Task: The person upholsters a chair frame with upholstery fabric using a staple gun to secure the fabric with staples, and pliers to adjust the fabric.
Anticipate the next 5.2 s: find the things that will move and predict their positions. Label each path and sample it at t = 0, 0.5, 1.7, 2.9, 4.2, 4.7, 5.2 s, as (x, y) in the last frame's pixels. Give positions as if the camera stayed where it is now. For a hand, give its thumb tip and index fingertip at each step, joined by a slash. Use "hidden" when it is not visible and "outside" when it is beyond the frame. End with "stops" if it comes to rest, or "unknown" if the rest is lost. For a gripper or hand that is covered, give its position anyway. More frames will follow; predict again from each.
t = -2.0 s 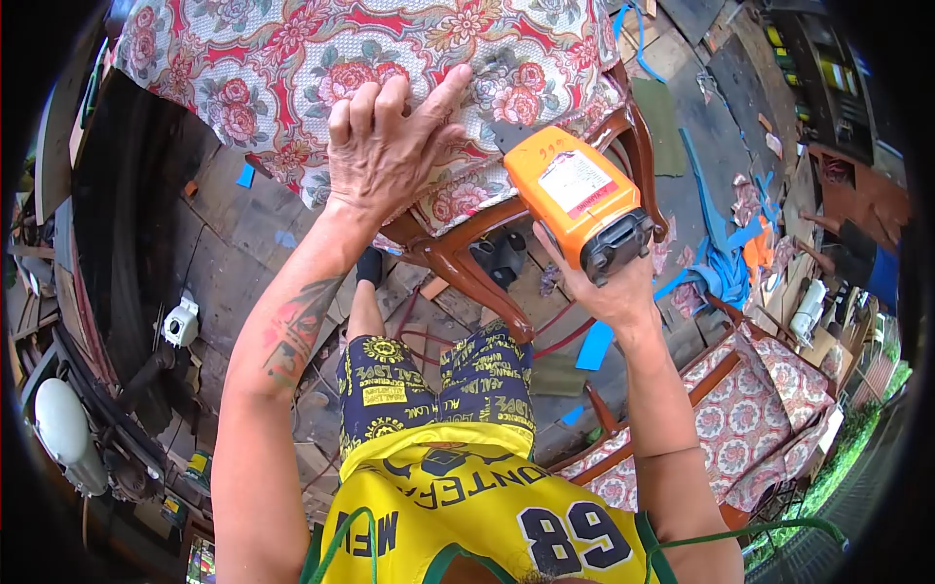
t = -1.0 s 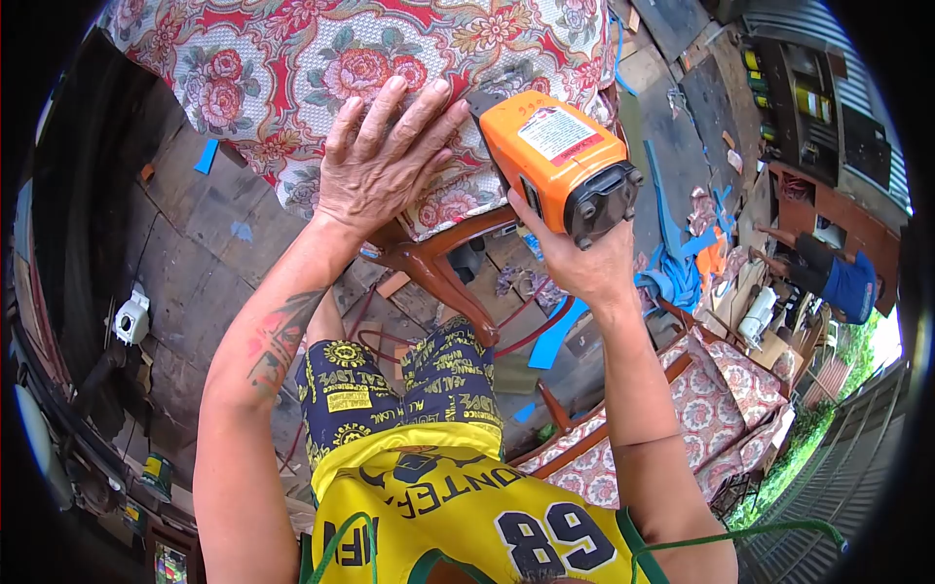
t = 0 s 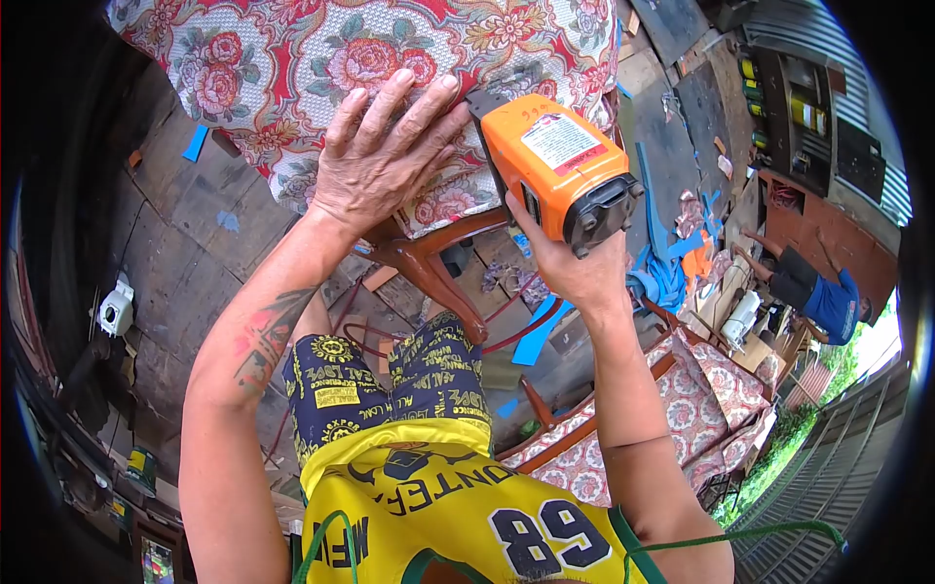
orange pneumatic staple gun: (555, 164) (544, 163) (554, 210) (521, 173) (572, 345) (572, 380) (569, 360)
red floral upholstery fabric: (365, 61) hidden (373, 59) (366, 62) (392, 53) (457, 21) (444, 39)
right hand: (515, 214)/(522, 183) (510, 213)/(519, 193) (529, 263)/(537, 237) (493, 228)/(500, 210) (554, 375)/(571, 350) (557, 389)/(561, 391) (554, 385)/(569, 368)

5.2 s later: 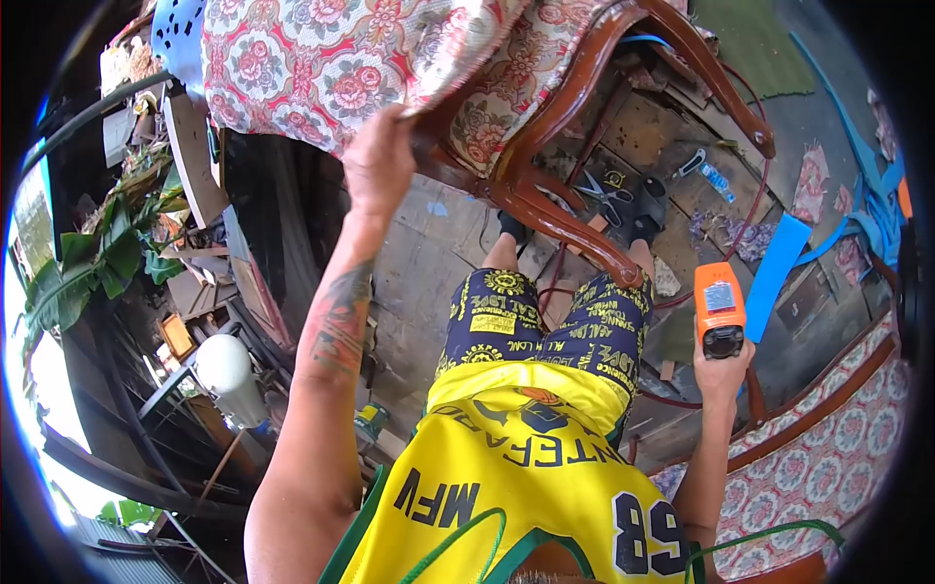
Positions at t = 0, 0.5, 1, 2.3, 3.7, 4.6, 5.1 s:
orange pneumatic staple gun: (719, 307) (624, 256) (461, 155) (434, 117) (585, 252) (602, 244) (532, 254)
red floral upholstery fabric: (348, 61) (353, 89) (358, 93) (378, 95) (357, 85) (343, 117) (335, 119)
left hand: (405, 117)/(401, 110) (405, 100)/(391, 64) (417, 118)/(405, 85) (424, 127)/(409, 101) (426, 125)/(418, 96) (412, 116)/(401, 89) (408, 129)/(394, 107)
right hand: (698, 339)/(720, 318) (602, 296)/(617, 271) (460, 196)/(457, 177) (439, 161)/(430, 136) (551, 295)/(572, 270) (575, 262)/(603, 250) (527, 258)/(538, 249)

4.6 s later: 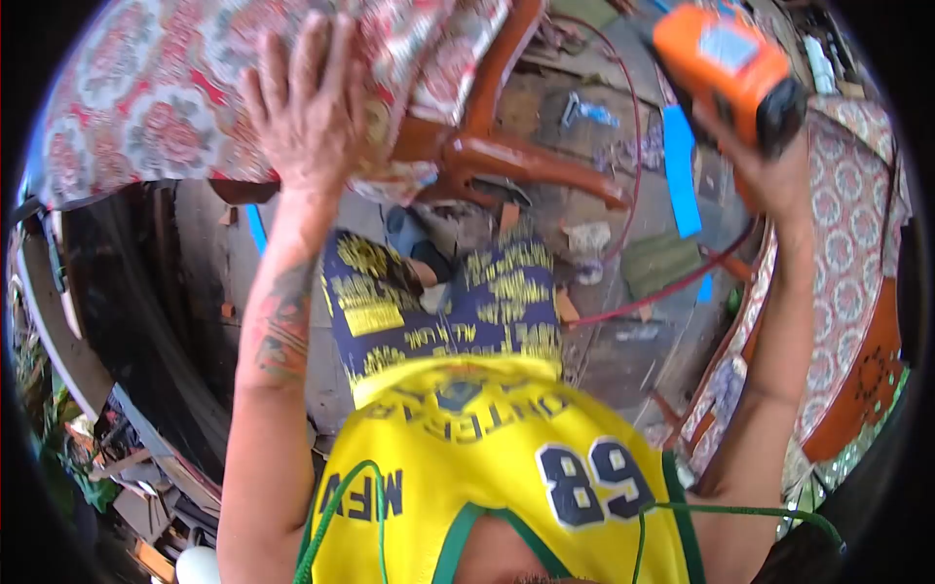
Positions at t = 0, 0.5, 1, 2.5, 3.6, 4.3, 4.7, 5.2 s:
orange pneumatic staple gun: (723, 76) (684, 106) (636, 109) (544, 32) (439, 6) (432, 8) (431, 10) (424, 18)
red floral upholstery fabric: (241, 91) (229, 97) (210, 82) (235, 77) (212, 96) stops
left hand: (356, 61)/(343, 18) (360, 69)/(348, 26) (364, 83)/(326, 31) (351, 97)/(355, 45) (355, 103)/(351, 52) stops
right hand: (703, 113)/(714, 91) (653, 137)/(675, 106) (610, 157)/(639, 118) (531, 100)/(534, 56) (435, 74)/(434, 38) (429, 74)/(424, 37) (428, 76)/(425, 39) (423, 81)/(421, 43)

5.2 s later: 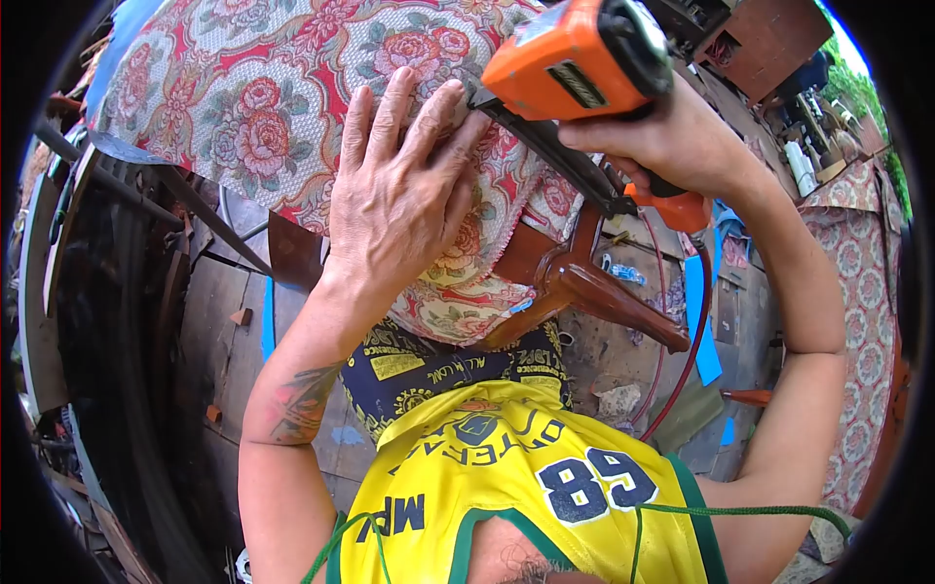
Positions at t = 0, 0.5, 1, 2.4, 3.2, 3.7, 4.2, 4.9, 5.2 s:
orange pneumatic staple gun: (579, 79) (706, 115) (760, 194) (613, 88) (584, 92) (574, 93) (564, 102) (717, 194) (724, 240)
red floral upholstery fabric: (321, 99) (378, 80) (438, 67) (339, 85) hidden hidden hidden (361, 81) (378, 71)
left hand: (461, 172)/(480, 115) (499, 224)/(492, 142) (499, 136)/(485, 127) (446, 203)/(466, 143) unknown
right hand: (570, 139)/(561, 109) (692, 164)/(684, 150) (743, 212)/(746, 192) (604, 150)/(601, 120) (576, 166)/(572, 130) (570, 162)/(564, 123) (560, 170)/(547, 120) (692, 256)/(704, 207) (699, 293)/(723, 243)

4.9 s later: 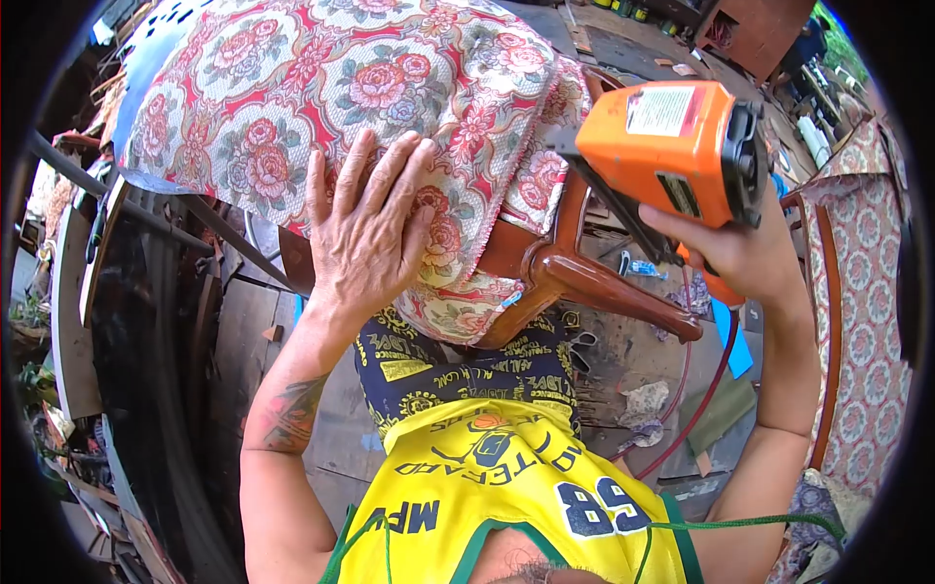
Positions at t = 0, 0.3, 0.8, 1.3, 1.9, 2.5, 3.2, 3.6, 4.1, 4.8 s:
orange pneumatic staple gun: (666, 158) (687, 205) (698, 209) (696, 217) (583, 133) (517, 119) (489, 120) (485, 122) (522, 112) (713, 246)
red floral upholstery fabric: (333, 114) (346, 103) (340, 82) (364, 101) (324, 114) (314, 132) (310, 138) (312, 138) (312, 134) (340, 95)
left hand: (422, 206)/(430, 143) (444, 283)/(463, 193) (370, 107)/(370, 106) (415, 204)/(404, 191) (409, 174)/(420, 120) (405, 209)/(418, 155) (400, 218)/(422, 170) (403, 220)/(418, 169) (401, 222)/(419, 171) (340, 182)/(341, 146)
right hand: (648, 225)/(658, 174) (666, 263)/(687, 209) (675, 268)/(690, 224) (679, 266)/(698, 227) (576, 208)/(566, 159) (515, 190)/(509, 150) (490, 188)/(487, 147) (486, 187)/(480, 150) (523, 178)/(519, 133) (689, 308)/(704, 265)

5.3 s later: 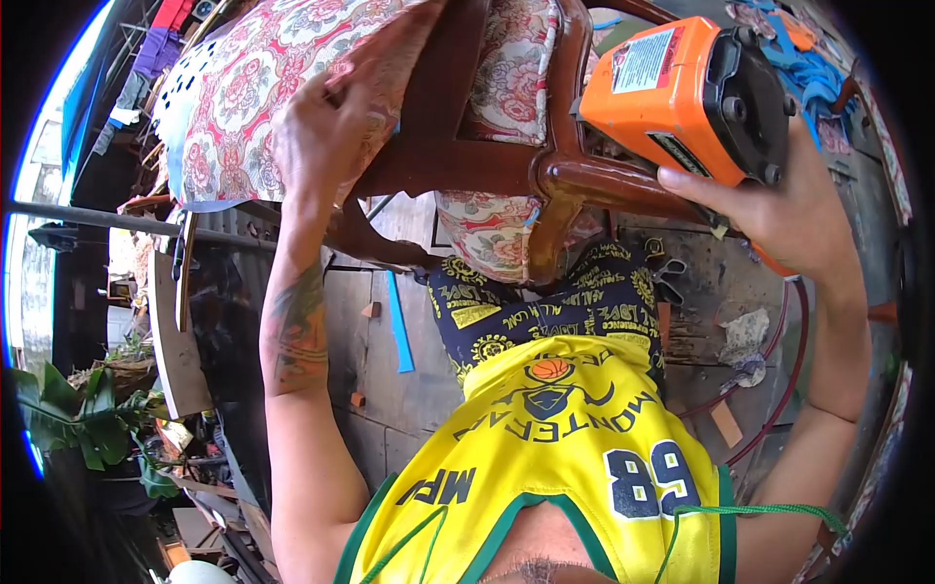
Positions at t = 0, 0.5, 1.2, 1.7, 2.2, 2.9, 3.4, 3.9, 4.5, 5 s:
orange pneumatic staple gun: (681, 105) (694, 117) (540, 57) (421, 66) (401, 78) (398, 79) (418, 86) (426, 5) (761, 138) (749, 144)
red floral upholstery fabric: (292, 91) (293, 88) (318, 112) (307, 126) (309, 127) (311, 129) (314, 127) (282, 119) (308, 98) (307, 103)
left hand: (360, 78)/(347, 92) (340, 102)/(338, 113) (380, 146)/(374, 102) (384, 171)/(391, 131) (384, 179)/(388, 137) (388, 185)/(387, 141) (392, 192)/(388, 146) (313, 116)/(325, 109) (324, 127)/(344, 132) (324, 124)/(332, 117)
right hand: (667, 190)/(679, 113) (679, 192)/(695, 127) (544, 130)/(542, 73) (431, 121)/(427, 87) (410, 138)/(416, 101) (408, 143)/(411, 104) (454, 158)/(413, 127) (425, 60)/(460, 48) (754, 179)/(760, 203) (741, 190)/(750, 207)

